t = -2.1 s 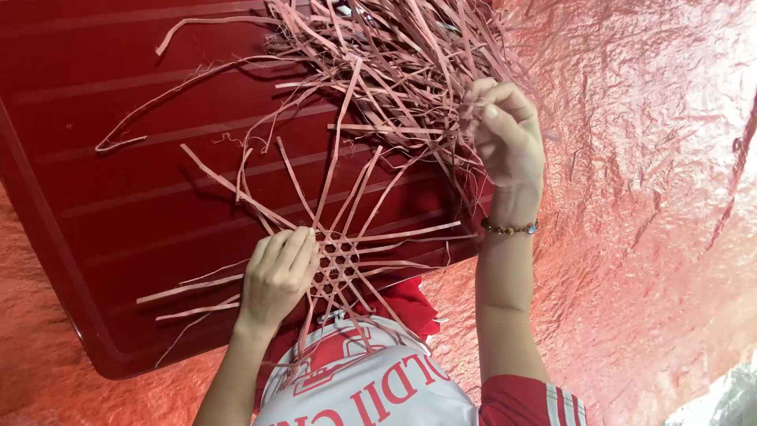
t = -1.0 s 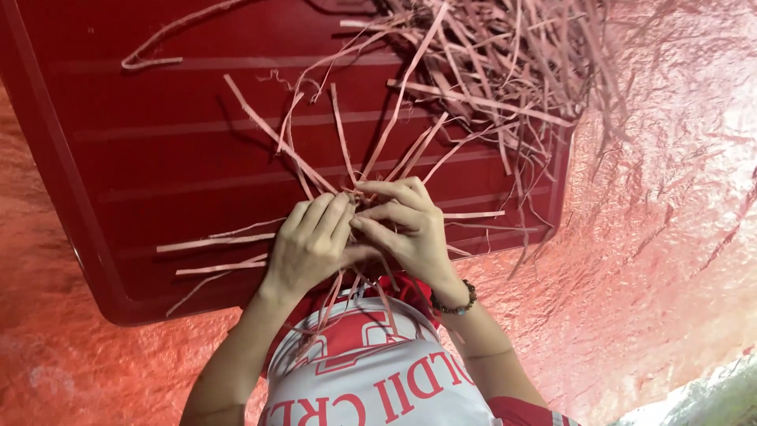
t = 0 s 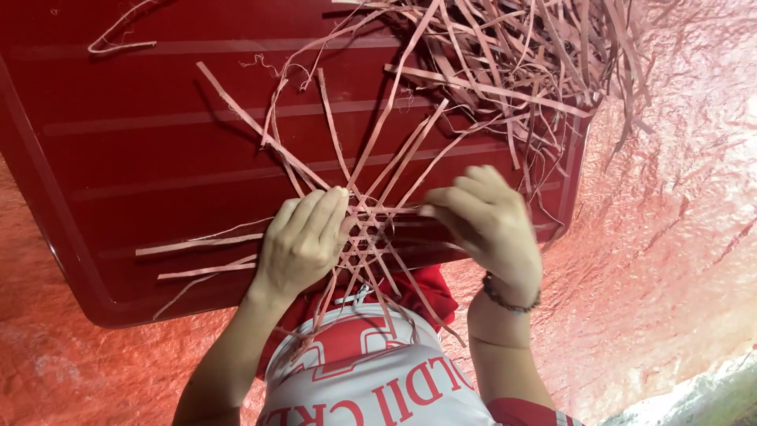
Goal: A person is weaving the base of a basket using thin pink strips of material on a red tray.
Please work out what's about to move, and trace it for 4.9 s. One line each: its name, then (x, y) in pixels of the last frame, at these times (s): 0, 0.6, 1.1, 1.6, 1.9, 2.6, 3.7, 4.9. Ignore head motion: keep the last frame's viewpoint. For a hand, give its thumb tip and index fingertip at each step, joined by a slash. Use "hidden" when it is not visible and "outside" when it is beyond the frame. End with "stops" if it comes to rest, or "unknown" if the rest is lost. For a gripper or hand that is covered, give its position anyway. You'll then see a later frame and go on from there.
pink woven basket base: (361, 232) (364, 232) (359, 233) (350, 234) (350, 233) (352, 231) (346, 231) (345, 231)
thin pink weaving strand: (400, 211) (461, 194) (466, 227) (347, 224) (350, 212) (354, 208) (322, 166) (342, 194)
left hand: (355, 218)/(346, 198) (356, 217)/(347, 198) (350, 209)/(345, 197) (329, 208)/(341, 201) (368, 231)/(341, 197) (343, 209)/(342, 199) (335, 203)/(337, 202) (333, 200)/(334, 200)
right hand: (424, 207)/(426, 207) (516, 187)/(520, 184) (731, 215)/outside (350, 218)/(343, 211) (353, 205)/(354, 199) (361, 200)/(356, 194) (359, 181)/(360, 175) (351, 186)/(344, 181)

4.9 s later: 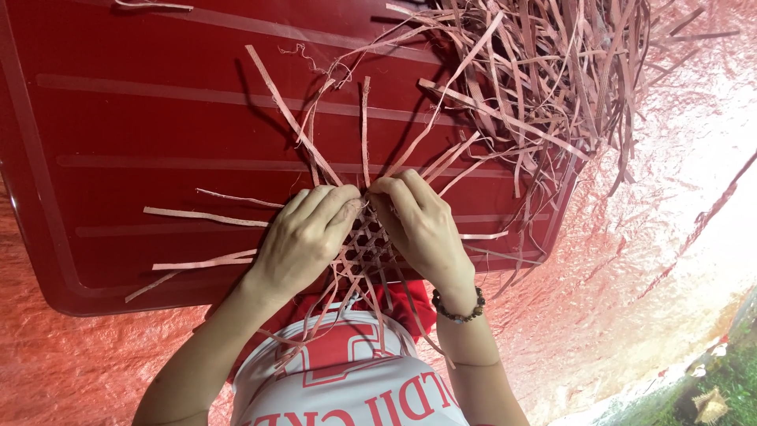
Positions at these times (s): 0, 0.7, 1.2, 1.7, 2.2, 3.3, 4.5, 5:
thin pink weaving strand: (364, 201) (360, 213) (363, 210) (362, 205) (354, 178) (360, 186) (357, 184) (369, 212)
right hand: (375, 195)/(371, 189) (384, 192)/(371, 192) (392, 202)/(380, 200) (390, 203)/(376, 197) (387, 198)/(380, 195) (379, 196)/(374, 194) (368, 226)/(366, 228) (365, 240)/(359, 243)

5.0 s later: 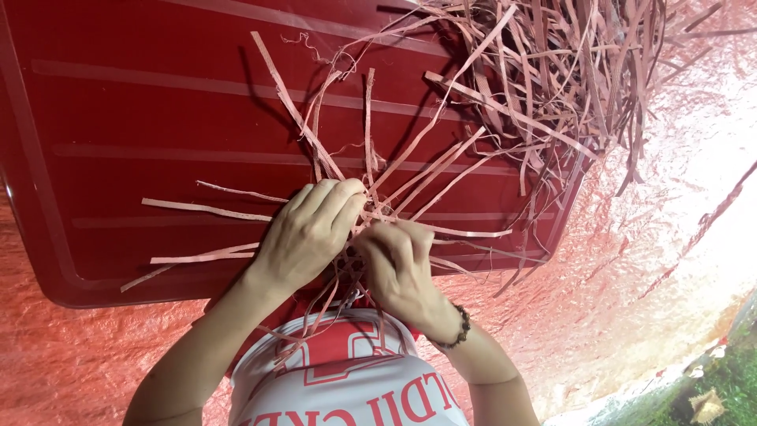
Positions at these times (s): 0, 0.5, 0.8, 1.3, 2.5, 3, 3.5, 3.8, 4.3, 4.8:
thin pink weaving strand: (370, 209) (360, 236) (373, 237) (372, 200) (375, 220) (373, 216) (374, 215) (378, 214) (371, 229) (371, 222)
left hand: (357, 201)/(355, 202) (355, 199)/(355, 201) (358, 200)/(360, 201) (356, 199)/(354, 202) (345, 204)/(367, 189) (351, 208)/(354, 200) (360, 214)/(353, 213) (359, 229)/(355, 218) (351, 227)/(351, 222) (359, 209)/(351, 203)
right hand: (365, 238)/(359, 241) (381, 270)/(374, 272) (386, 248)/(387, 238) (394, 201)/(386, 188) (381, 197)/(378, 193) (377, 195)/(376, 193) (377, 197)/(376, 193) (374, 204)/(374, 194) (374, 205)/(379, 200) (379, 202)/(384, 200)

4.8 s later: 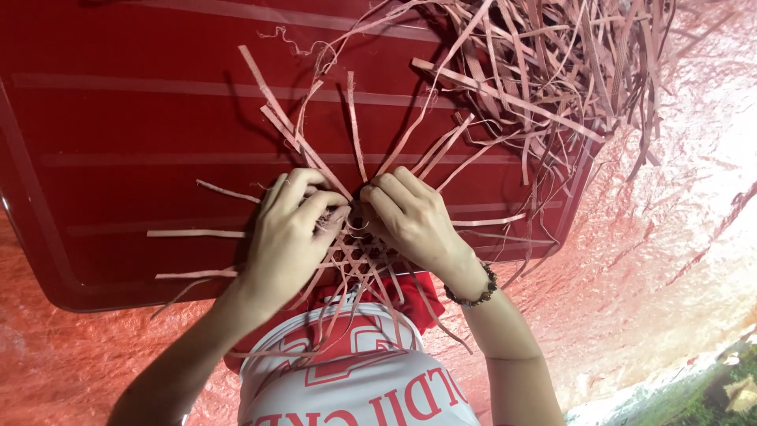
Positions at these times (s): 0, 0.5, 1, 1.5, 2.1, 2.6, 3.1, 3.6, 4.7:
pink woven basket base: (360, 241) (364, 244) (368, 244) stops
thin pink weaving strand: (357, 221) (361, 219) (370, 221) stops
left hand: (345, 208)/(337, 203) (350, 210)/(347, 213) (355, 204)/(347, 201) (352, 209)/(331, 194) (367, 224)/(360, 205) (361, 224)/(364, 206) (364, 220)/(362, 208) (367, 214)/(365, 210) (360, 211)/(368, 207)
right hand: (363, 200)/(371, 197) (372, 197)/(371, 199) (368, 204)/(368, 197) (369, 204)/(370, 198) (375, 196)/(369, 196) (380, 198)/(373, 199) (374, 202)/(375, 204) (374, 206)/(373, 193) (385, 239)/(376, 234)

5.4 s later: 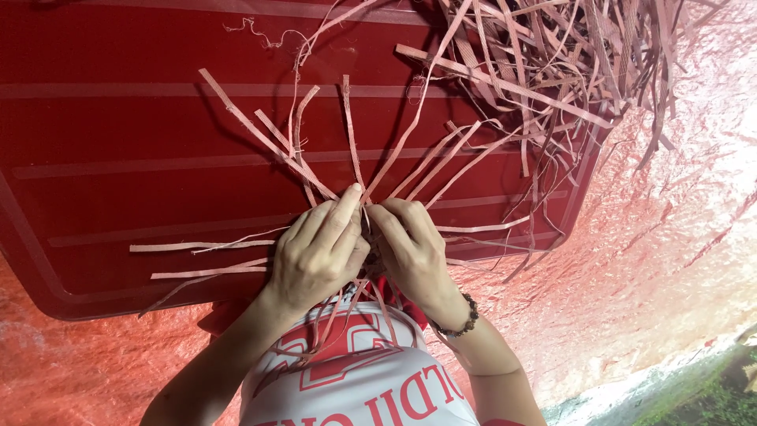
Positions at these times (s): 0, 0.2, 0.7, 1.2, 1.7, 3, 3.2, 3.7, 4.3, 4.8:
thin pink weaving strand: (365, 217) (363, 215) (360, 218) (358, 224) (365, 249) (366, 218) (366, 215) (367, 213) (381, 215) (385, 221)
left hand: (350, 225)/(355, 208) (350, 223)/(356, 211) (347, 210)/(361, 197) (347, 206)/(352, 206) stops
right hand: (379, 216)/(366, 209) (372, 214)/(363, 205) (371, 216)/(362, 203) (367, 213)/(362, 205) (377, 258)/(373, 252) (366, 228)/(372, 208) (363, 224)/(372, 201) (370, 223)/(375, 207) (403, 221)/(395, 213) (403, 223)/(396, 217)

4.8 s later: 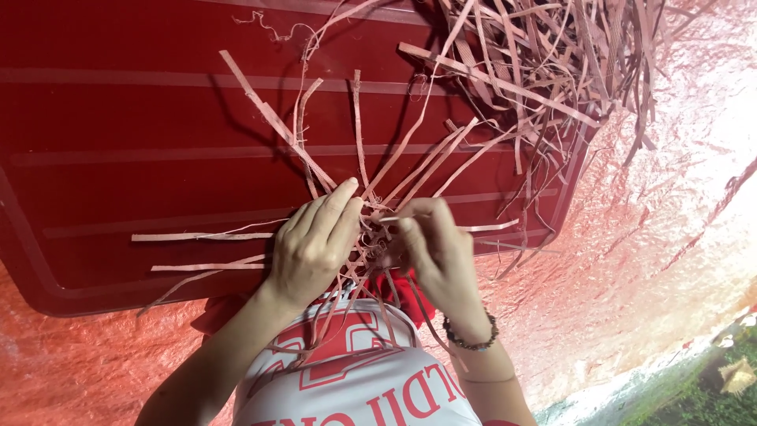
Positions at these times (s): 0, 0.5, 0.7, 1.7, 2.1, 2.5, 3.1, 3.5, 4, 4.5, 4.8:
thin pink weaving strand: (386, 220) (371, 222) (372, 222) (376, 208) (381, 208) (380, 210) (375, 204) (363, 199) (358, 202) (363, 210) (361, 211)
left hand: (354, 206)/(357, 203) (354, 209)/(357, 205) (356, 209)/(359, 204) (371, 204)/(364, 203) (371, 204)/(367, 206) (365, 195)/(363, 196) (355, 171)/(350, 182) (348, 163)/(341, 180) (335, 160)/(334, 179) (322, 160)/(334, 169) (319, 154)/(328, 163)
right hand: (404, 222)/(396, 216) (369, 235)/(369, 235) (369, 238)/(373, 237) (381, 223)/(373, 222) (382, 223)/(368, 218) (377, 248)/(389, 227) (377, 250)/(379, 215) (388, 256)/(375, 223) (395, 252)/(377, 233) (387, 256)/(375, 234) (390, 259)/(374, 236)

